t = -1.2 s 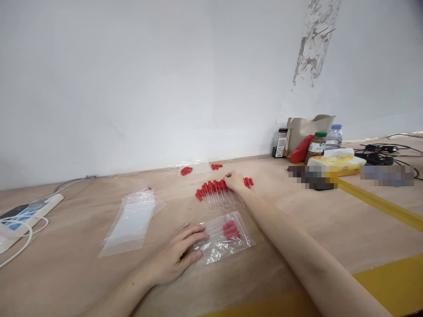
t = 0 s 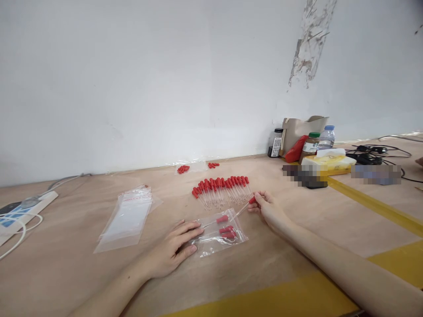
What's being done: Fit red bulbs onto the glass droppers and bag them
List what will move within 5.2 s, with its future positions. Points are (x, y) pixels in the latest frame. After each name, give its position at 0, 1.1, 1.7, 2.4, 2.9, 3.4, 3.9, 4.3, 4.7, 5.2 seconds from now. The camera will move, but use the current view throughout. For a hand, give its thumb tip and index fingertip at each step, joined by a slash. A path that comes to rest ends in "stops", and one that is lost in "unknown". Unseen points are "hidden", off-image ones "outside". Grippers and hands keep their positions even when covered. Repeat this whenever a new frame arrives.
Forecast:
glass dropper with red bulb: (243, 209) (224, 220) (215, 222) hidden hidden hidden hidden hidden hidden hidden
glass dropper with red bulb: hidden hidden hidden (232, 189) (223, 185) (247, 205) (245, 207) (248, 209) (231, 221) (218, 228)
right hand: (253, 194)/(255, 197) (234, 217)/(232, 217) (233, 222)/(233, 222) (229, 186)/(227, 187) (223, 173)/(223, 174) (257, 190)/(258, 192) (253, 193)/(255, 195) (255, 194)/(256, 196) (243, 212)/(244, 212) (235, 218)/(233, 219)

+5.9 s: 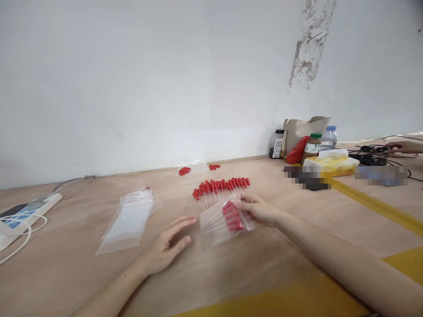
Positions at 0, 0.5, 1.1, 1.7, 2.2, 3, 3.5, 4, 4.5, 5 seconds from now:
clear zip bag: (225, 219) (253, 197) (267, 186) stops
clear zip bag: (128, 222) (131, 215) (163, 208) (214, 245) (211, 240) (211, 235) (210, 234) (218, 231) (216, 231) (221, 230)
glass dropper with red bulb: hidden hidden hidden (248, 184) (245, 208) (234, 230) (229, 235) (227, 234) (225, 237) (224, 238)
left hand: (187, 237)/(195, 222) (144, 217)/(130, 217) (162, 216)/(167, 203) (207, 271)/(217, 248) (216, 259)/(226, 236) (224, 251)/(228, 226) (225, 247)/(228, 227) (207, 254)/(216, 234) (205, 252)/(215, 237) (204, 249)/(215, 238)

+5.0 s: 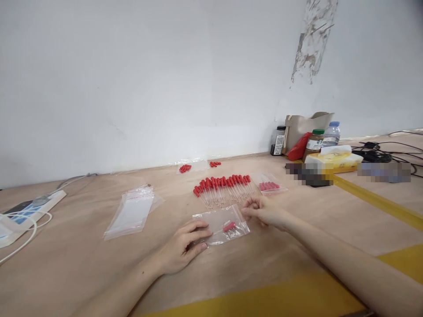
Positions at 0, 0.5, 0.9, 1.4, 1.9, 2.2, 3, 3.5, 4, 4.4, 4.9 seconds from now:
glass dropper with red bulb: hidden (237, 185) (240, 181) (256, 201) (234, 222) (225, 228) hidden hidden hidden hidden hidden
glass dropper with red bulb: hidden hidden hidden hidden hidden hidden (235, 185) (250, 188) (238, 215) (227, 225) (225, 226)
left hand: (204, 245)/(215, 234) (205, 245)/(216, 235) (206, 246)/(217, 236) (205, 245)/(214, 229) (206, 245)/(213, 225) (207, 245)/(214, 225) (206, 246)/(215, 233) (206, 246)/(215, 232) (206, 245)/(212, 222) (207, 245)/(212, 223) (206, 245)/(215, 230)
right hand: (242, 209)/(246, 210) (234, 175)/(234, 174) (236, 167)/(236, 171) (265, 182)/(266, 188) (243, 219)/(242, 215) (237, 223)/(238, 224) (231, 178)/(230, 179) (252, 171)/(252, 171) (248, 203)/(252, 203) (238, 221)/(240, 219) (249, 191)/(249, 192)

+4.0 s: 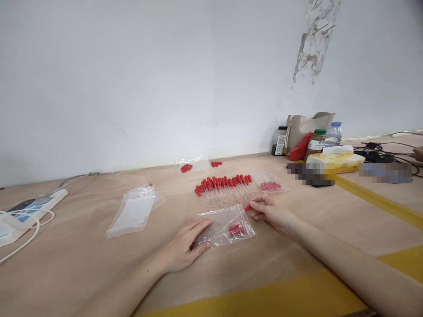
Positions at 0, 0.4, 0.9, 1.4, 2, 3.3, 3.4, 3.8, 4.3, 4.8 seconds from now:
glass dropper with red bulb: (240, 214) (229, 224) (227, 225) (227, 225) (227, 225) hidden hidden hidden hidden hidden
glass dropper with red bulb: hidden hidden hidden (241, 184) (257, 200) (223, 219) stops
glass dropper with red bulb: hidden hidden hidden hidden hidden hidden hidden (248, 183) (254, 188) (239, 209)
left hand: (208, 244)/(214, 221) (209, 244)/(214, 222) (208, 244)/(217, 230) (209, 245)/(217, 230) (208, 244)/(215, 224) (208, 244)/(217, 230) (208, 244)/(217, 230) (209, 244)/(216, 228) (208, 244)/(214, 225) (208, 243)/(214, 224)
right hand: (250, 203)/(254, 203) (240, 220)/(242, 218) (250, 191)/(251, 192) (236, 177)/(236, 176) (264, 180)/(267, 182) (244, 203)/(242, 204) (249, 193)/(247, 193) (241, 177)/(243, 177) (256, 171)/(257, 170) (249, 199)/(252, 197)

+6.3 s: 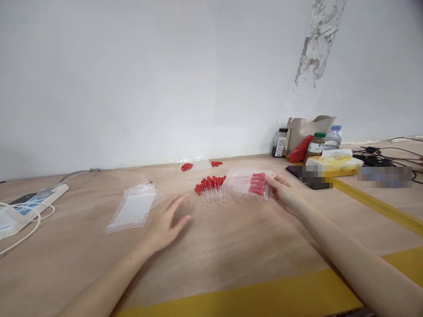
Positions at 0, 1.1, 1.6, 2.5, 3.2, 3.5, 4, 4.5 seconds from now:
clear zip bag: (246, 185) (261, 185) (263, 185) stops
clear zip bag: (133, 208) (135, 204) (205, 225) (219, 231) stops
glass dropper with red bulb: hidden hidden hidden (247, 186) (248, 184) (251, 200) (237, 214) (232, 221)
left hand: (186, 215)/(186, 197) (146, 210)/(144, 216) (195, 238)/(204, 219) (206, 247)/(216, 237) (206, 247)/(216, 236) (206, 247)/(216, 237) (207, 246)/(216, 229) (205, 246)/(214, 225)
right hand: (265, 177)/(263, 179) (262, 188)/(269, 185) (269, 185)/(280, 177) (245, 183)/(246, 182) (246, 180)/(245, 173) (250, 193)/(254, 185) (242, 210)/(247, 204) (240, 224)/(239, 217)

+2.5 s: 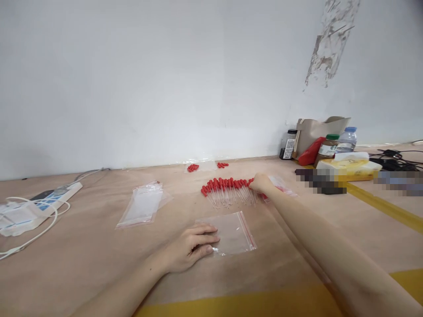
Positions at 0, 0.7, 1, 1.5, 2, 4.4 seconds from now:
glass dropper with red bulb: (254, 188) (255, 186) (258, 203) (244, 217) (239, 224) (231, 233)
left hand: (212, 249)/(223, 239) (213, 250)/(223, 239) (212, 249)/(223, 240) (213, 248)/(222, 231) (211, 248)/(220, 228) (211, 247)/(222, 233)
right hand: (252, 185)/(252, 184) (254, 182)/(252, 175) (257, 195)/(262, 188) (249, 213)/(254, 207) (247, 227)/(246, 220) unknown

